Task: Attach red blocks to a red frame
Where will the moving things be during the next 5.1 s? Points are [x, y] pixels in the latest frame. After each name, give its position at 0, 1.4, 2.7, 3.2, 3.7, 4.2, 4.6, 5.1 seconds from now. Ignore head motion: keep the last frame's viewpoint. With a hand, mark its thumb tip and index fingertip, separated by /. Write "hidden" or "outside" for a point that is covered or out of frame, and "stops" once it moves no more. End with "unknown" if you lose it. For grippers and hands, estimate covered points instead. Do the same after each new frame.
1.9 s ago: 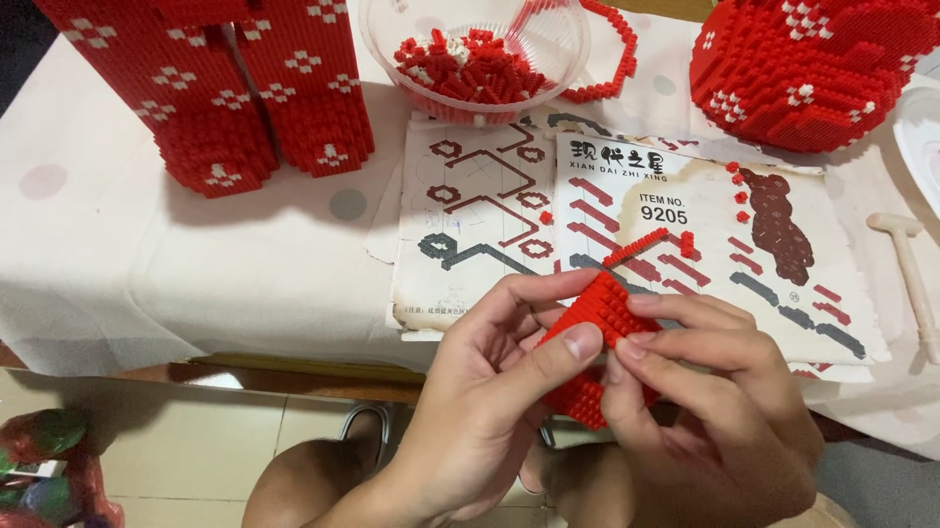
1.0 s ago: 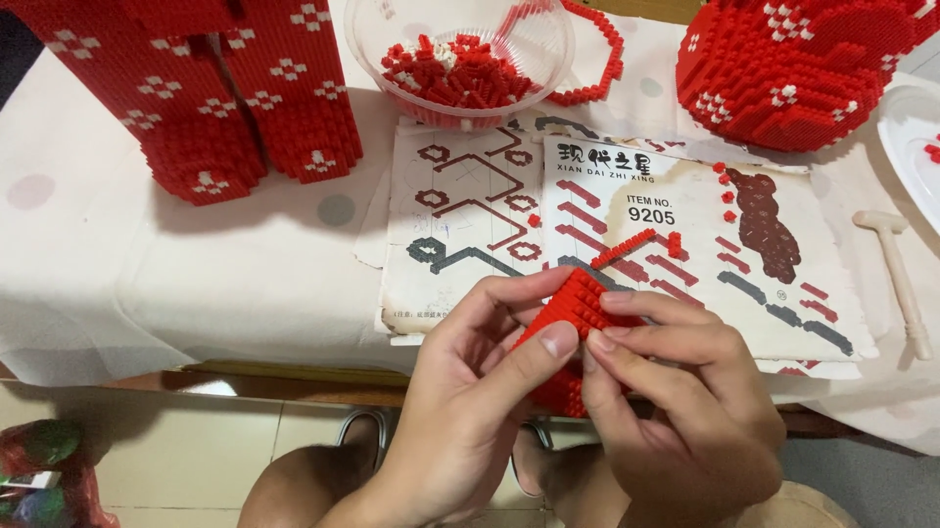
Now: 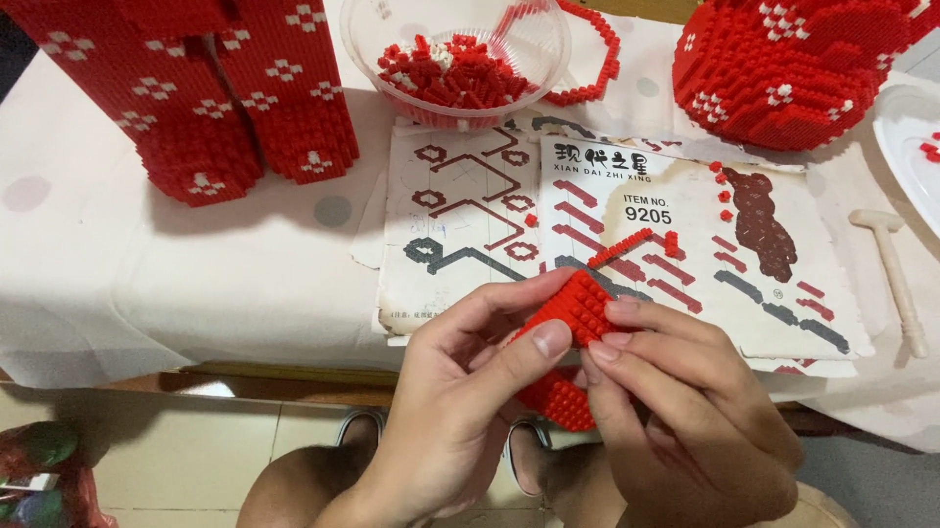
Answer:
red block frame: [570, 340] [564, 340] [512, 314] [506, 321] [537, 330] [539, 323] [525, 309] [498, 279]
left hand: [555, 338]/[562, 285] [552, 332]/[556, 288] [429, 297]/[455, 235] [427, 293]/[461, 232] [463, 309]/[497, 244] [476, 310]/[510, 250] [457, 285]/[492, 232] [428, 240]/[458, 200]
right hand: [586, 341]/[604, 354] [588, 335]/[592, 347] [488, 62]/[482, 69] [486, 19]/[471, 14] [499, 34]/[486, 38] [434, 30]/[424, 42] [432, 56]/[424, 71] [548, 38]/outside

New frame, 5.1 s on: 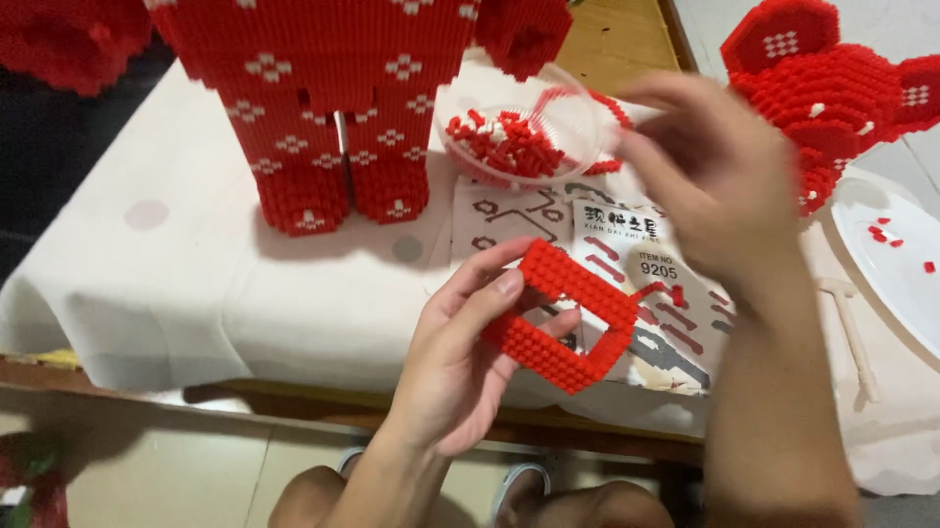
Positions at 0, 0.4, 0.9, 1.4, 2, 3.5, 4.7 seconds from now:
red block frame: [566, 315] [570, 314] [583, 325] [606, 350] [609, 346] [611, 345] [546, 330]
small red block: [617, 135] [724, 349] [681, 353] [653, 357] [628, 350] hidden hidden
left hand: [514, 281]/[533, 251] [530, 280]/[532, 255] [533, 287]/[553, 255] [571, 319]/[583, 282] [591, 337]/[596, 288] [595, 342]/[597, 294] [512, 323]/[529, 277]
right hand: [614, 139]/[621, 90] [719, 359]/[738, 338] [676, 350]/[692, 335] [654, 345]/[675, 355] [620, 347]/[646, 353] [634, 348]/[633, 357] [495, 131]/[473, 139]

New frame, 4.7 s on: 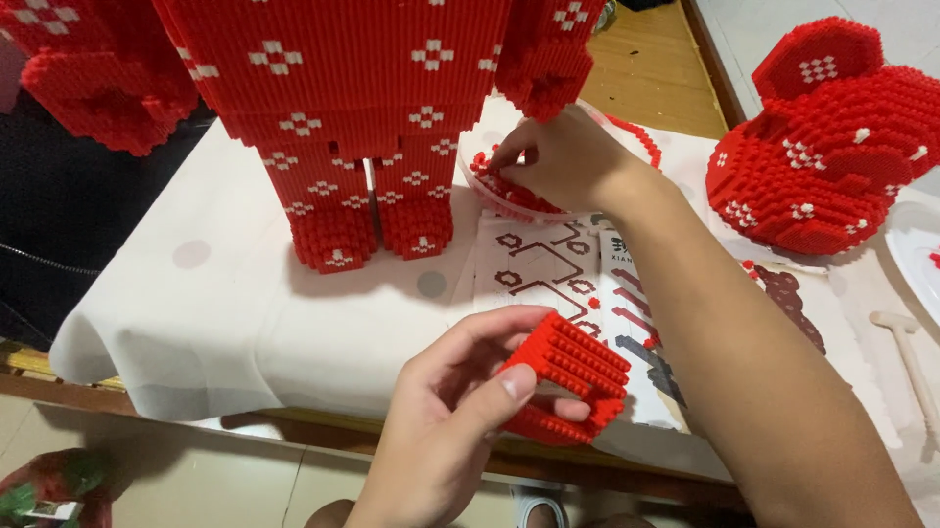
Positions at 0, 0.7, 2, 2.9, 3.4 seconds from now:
red block frame: [566, 377] [578, 387] [588, 400] [594, 408] [597, 410]
left hand: [529, 371]/[548, 319] [537, 382]/[556, 327] [552, 395]/[575, 340] [559, 406]/[577, 350] [561, 405]/[580, 351]
right hand: [515, 167]/[494, 175] [518, 158]/[515, 161] [575, 156]/[549, 167] [556, 148]/[546, 149] [562, 177]/[542, 194]

